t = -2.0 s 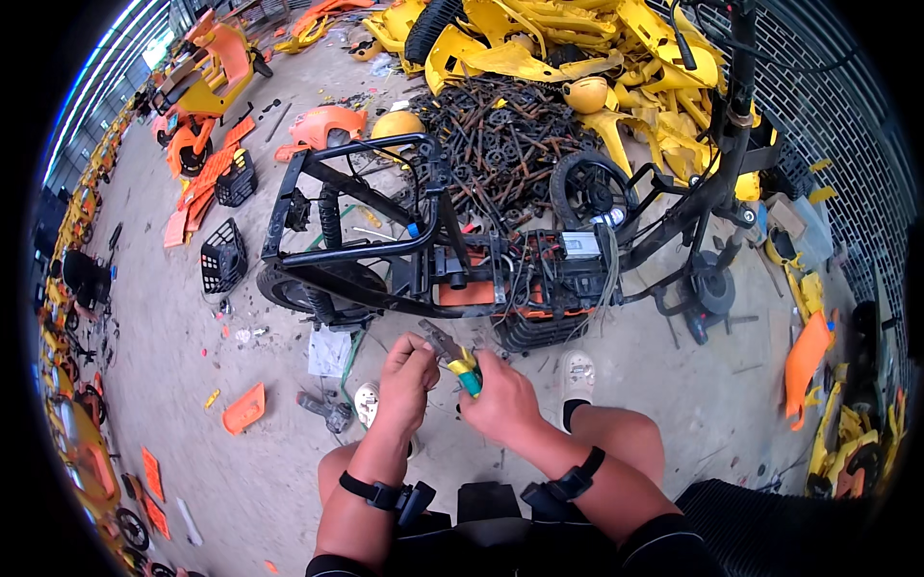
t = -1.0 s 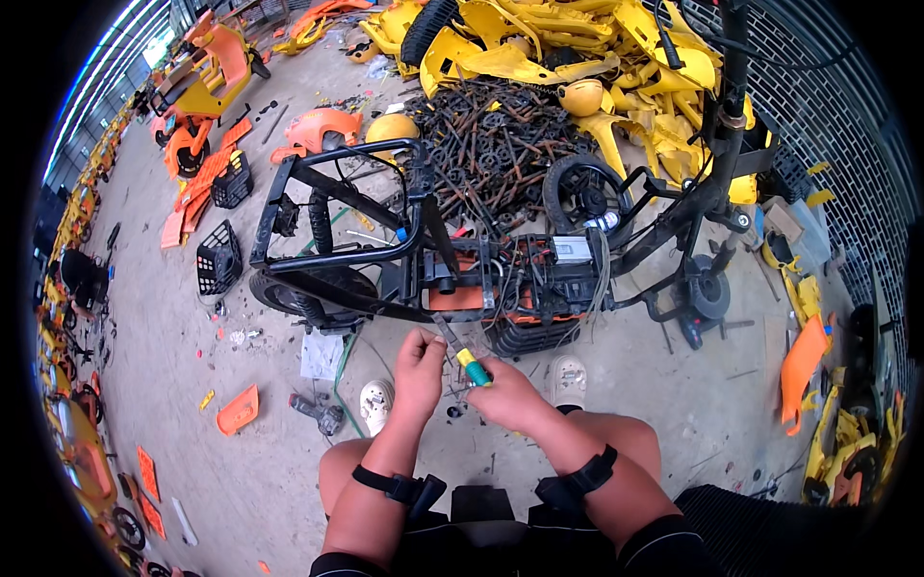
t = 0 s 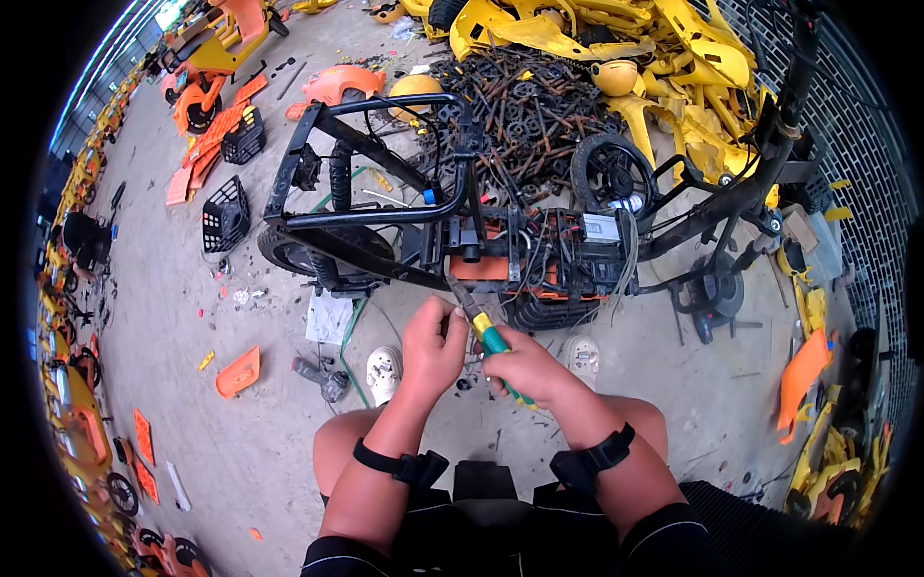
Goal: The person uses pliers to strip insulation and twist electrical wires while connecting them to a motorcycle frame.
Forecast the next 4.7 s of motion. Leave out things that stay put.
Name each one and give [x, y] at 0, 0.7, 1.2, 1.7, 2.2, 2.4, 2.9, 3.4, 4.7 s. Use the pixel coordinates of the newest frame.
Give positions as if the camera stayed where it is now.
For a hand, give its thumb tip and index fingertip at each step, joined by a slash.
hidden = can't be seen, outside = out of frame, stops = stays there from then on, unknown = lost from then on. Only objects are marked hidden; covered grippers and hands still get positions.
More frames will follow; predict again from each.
green and yellow pliers: [482, 325] [510, 314] [477, 350] [478, 356] [478, 371] [477, 373] [489, 367] [513, 315] [494, 317]
small metal wire piece: [461, 309] [419, 298] [450, 303] hidden hidden hidden [438, 312] [465, 325] [469, 324]
left hand: [460, 312]/[451, 321] [418, 302]/[422, 314] [444, 305]/[458, 303] [444, 315]/[468, 313] [443, 333]/[467, 328] [446, 337]/[469, 326] [427, 313]/[440, 319] [458, 325]/[465, 334] [467, 331]/[467, 333]
right hand: [485, 367]/[476, 354] [506, 349]/[491, 336] [493, 391]/[453, 373] [498, 398]/[453, 386] [501, 413]/[450, 396] [504, 417]/[448, 401] [499, 405]/[463, 380] [474, 340]/[485, 317] [477, 331]/[485, 309]

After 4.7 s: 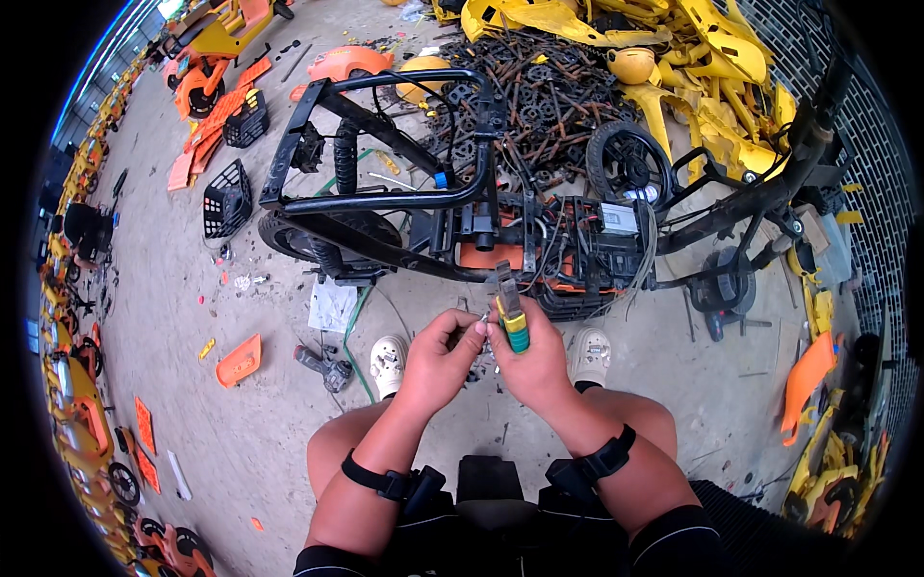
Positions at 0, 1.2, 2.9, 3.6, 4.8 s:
green and yellow pliers: [511, 313] [502, 329] [521, 302] [520, 305] [487, 338]
small metal wire piece: [484, 320] [482, 332] [489, 338] [476, 328] [466, 316]
left hand: [481, 328]/[482, 330] [479, 334]/[480, 340] [480, 348]/[479, 334] [469, 336]/[463, 330] [459, 322]/[456, 316]
right hand: [492, 328]/[501, 304] [505, 342]/[501, 305] [494, 336]/[493, 312] [502, 345]/[495, 314] [493, 382]/[484, 335]

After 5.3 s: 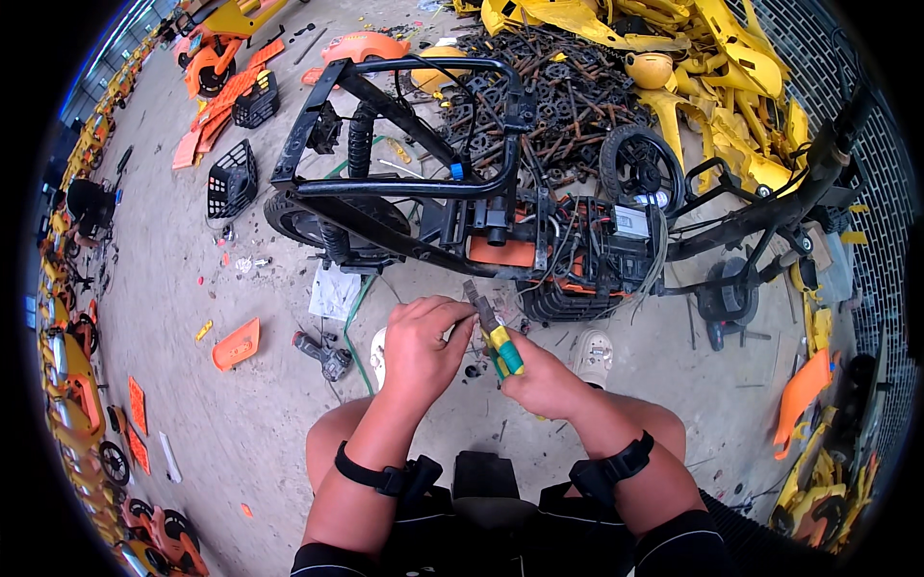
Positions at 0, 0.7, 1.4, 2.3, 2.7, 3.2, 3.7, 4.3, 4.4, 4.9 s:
green and yellow pliers: [495, 335] [493, 334] [509, 319] [490, 312] [478, 316] [470, 335] [469, 345] [466, 348] [465, 345] [467, 329]
small metal wire piece: [478, 313] [474, 314] [468, 297] hidden hidden hidden hidden hidden hidden hidden
left hand: [471, 321]/[468, 314] [468, 322]/[463, 313] [467, 312]/[461, 313] [507, 328]/[505, 323] [501, 321]/[486, 315] [500, 330]/[499, 349] [499, 337]/[498, 362] [493, 342]/[492, 365] [494, 336]/[491, 360] [501, 332]/[495, 324]
right hand: [507, 381]/[494, 332] [507, 378]/[494, 320] [495, 353]/[495, 329] [486, 359]/[513, 301] [471, 367]/[465, 370] [472, 383]/[460, 403] [472, 387]/[462, 414] [466, 387]/[462, 408] [466, 383]/[462, 405] [465, 383]/[463, 383]

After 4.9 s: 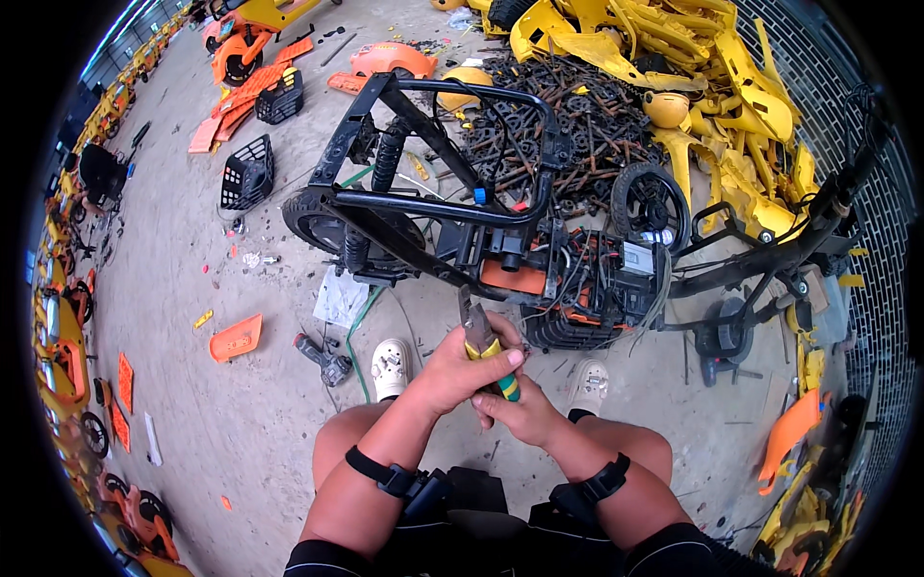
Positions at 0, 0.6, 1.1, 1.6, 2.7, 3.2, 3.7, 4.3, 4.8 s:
green and yellow pliers: [485, 348] [471, 335] [482, 370] [487, 403] [487, 358] [497, 367] [499, 378] [498, 386] [513, 355]
left hand: [520, 353]/[514, 345] [508, 325]/[506, 329] [511, 361]/[503, 383] [525, 401]/[509, 422] [460, 305]/[496, 304] [467, 311]/[502, 313] [473, 338]/[495, 332] [462, 319]/[476, 323] [461, 312]/[469, 312]
right hand: [476, 399]/[475, 398] [490, 380]/[517, 348] [484, 435]/[459, 425] [480, 454]/[484, 469] [480, 410]/[462, 408] [500, 427]/[470, 412] [522, 451]/[470, 428] [526, 456]/[464, 413] [524, 401]/[517, 343]

